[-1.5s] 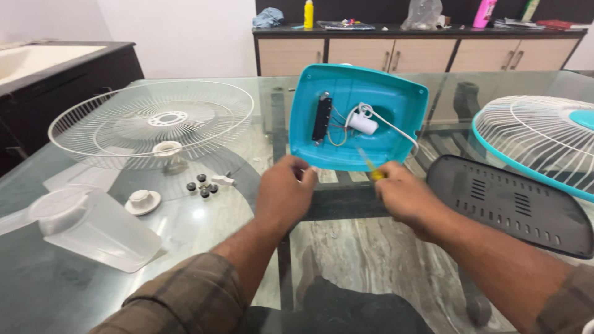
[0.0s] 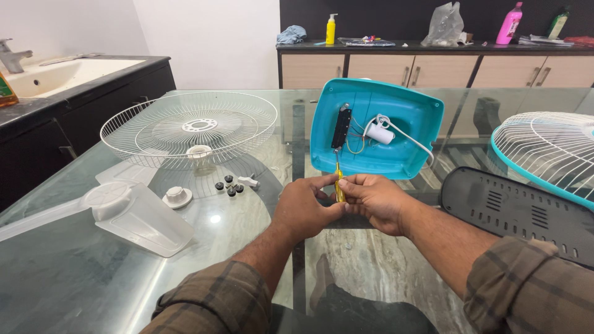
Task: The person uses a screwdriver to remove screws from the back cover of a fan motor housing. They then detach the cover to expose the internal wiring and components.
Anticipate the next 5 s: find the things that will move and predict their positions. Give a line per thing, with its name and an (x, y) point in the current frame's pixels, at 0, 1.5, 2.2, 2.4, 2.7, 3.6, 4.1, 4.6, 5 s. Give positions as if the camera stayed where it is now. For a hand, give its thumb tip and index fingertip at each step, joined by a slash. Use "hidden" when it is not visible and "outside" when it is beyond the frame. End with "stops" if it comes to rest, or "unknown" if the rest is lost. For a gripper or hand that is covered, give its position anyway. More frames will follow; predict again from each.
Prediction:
left hand: (344, 209)/(335, 174) (335, 174)/(337, 191) (352, 190)/(342, 200) (350, 192)/(341, 201) (346, 189)/(341, 199) (343, 186)/(343, 196) (342, 183)/(346, 197) (351, 186)/(346, 205) (346, 182)/(352, 200)
right hand: (343, 180)/(334, 188) (345, 177)/(335, 185) (344, 177)/(340, 183) (343, 177)/(340, 184) (342, 176)/(338, 185) (339, 174)/(337, 184) (338, 172)/(335, 182) (337, 170)/(339, 181) (338, 166)/(340, 180)

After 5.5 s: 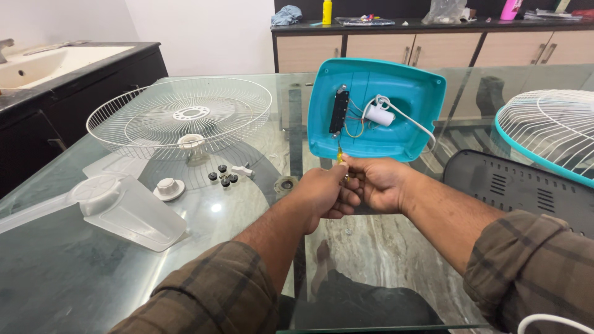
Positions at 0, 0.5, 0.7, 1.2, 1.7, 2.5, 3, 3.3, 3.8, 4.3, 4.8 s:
teal fan base with motor: (376, 110) (376, 110) (376, 110) (376, 110) (376, 110) (376, 110) (376, 103) (381, 104) (383, 104) (380, 105) (386, 103)
left hand: (342, 165)/(354, 189) (347, 172)/(349, 189) (347, 172)/(348, 190) (348, 171)/(348, 190) (349, 171)/(347, 190) (334, 160)/(328, 180) (316, 145)/(314, 113) (316, 157)/(318, 127) (325, 160)/(330, 136) (343, 163)/(310, 118) (352, 187)/(315, 116)

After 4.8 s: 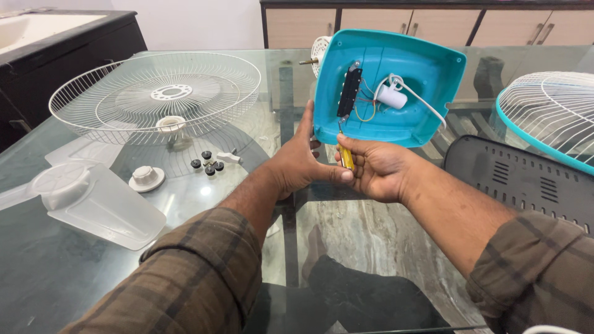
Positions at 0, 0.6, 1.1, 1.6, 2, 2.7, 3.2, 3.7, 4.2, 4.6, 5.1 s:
right hand: (343, 137)/(338, 149) (349, 146)/(333, 148) (350, 146)/(334, 149) (350, 142)/(338, 149) (349, 137)/(341, 148) (352, 145)/(337, 149) (349, 138)/(339, 148) (351, 140)/(336, 147) (352, 143)/(334, 148) (350, 138)/(341, 150) (358, 140)/(336, 148)

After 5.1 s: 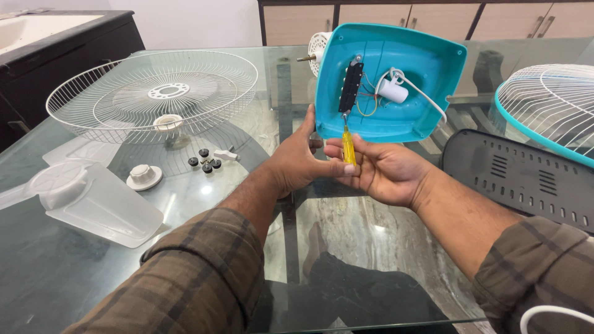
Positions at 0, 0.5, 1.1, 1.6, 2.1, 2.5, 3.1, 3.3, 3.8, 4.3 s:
teal fan base with motor: (390, 83) (389, 82) (390, 83) (391, 84) (389, 84) (391, 84) (390, 79) (389, 80) (378, 81) (381, 83)
left hand: (348, 173)/(311, 105) (346, 173)/(318, 104) (344, 170)/(317, 104) (347, 169)/(314, 105) (345, 167)/(321, 105) (348, 169)/(320, 105) (328, 122)/(304, 109) (327, 122)/(299, 119) (326, 121)/(304, 109) (347, 154)/(298, 103)
right hand: (357, 137)/(335, 145) (348, 138)/(338, 144) (343, 134)/(338, 142) (356, 137)/(335, 143) (347, 135)/(343, 142) (344, 130)/(335, 139) (352, 134)/(339, 142) stops

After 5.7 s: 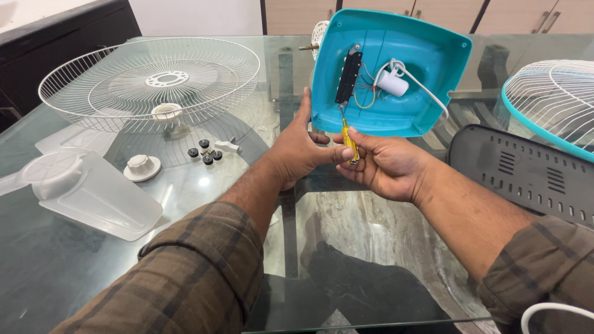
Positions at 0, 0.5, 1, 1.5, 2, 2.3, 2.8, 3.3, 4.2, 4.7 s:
left hand: (352, 152)/(303, 92) (352, 159)/(304, 91) (355, 167)/(304, 90) (354, 164)/(302, 91) stops
right hand: (354, 128)/(336, 139) (350, 121)/(342, 138) (352, 119)/(347, 137) (361, 128)/(341, 136) (350, 123)/(346, 135) (354, 122)/(349, 134) (354, 120)/(345, 133) (355, 128)/(342, 137) (361, 126)/(342, 137) (353, 124)/(350, 134)

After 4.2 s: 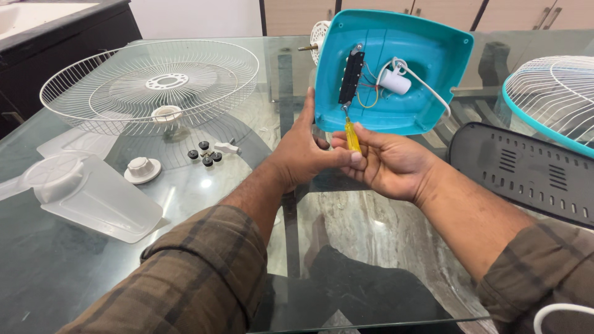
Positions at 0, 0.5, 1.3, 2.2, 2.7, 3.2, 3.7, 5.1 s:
right hand: (361, 125)/(342, 136) (354, 124)/(351, 133) (365, 126)/(346, 130) (365, 126)/(342, 130) (357, 123)/(349, 126) (366, 126)/(345, 128) (361, 121)/(352, 127) (355, 122)/(352, 130)

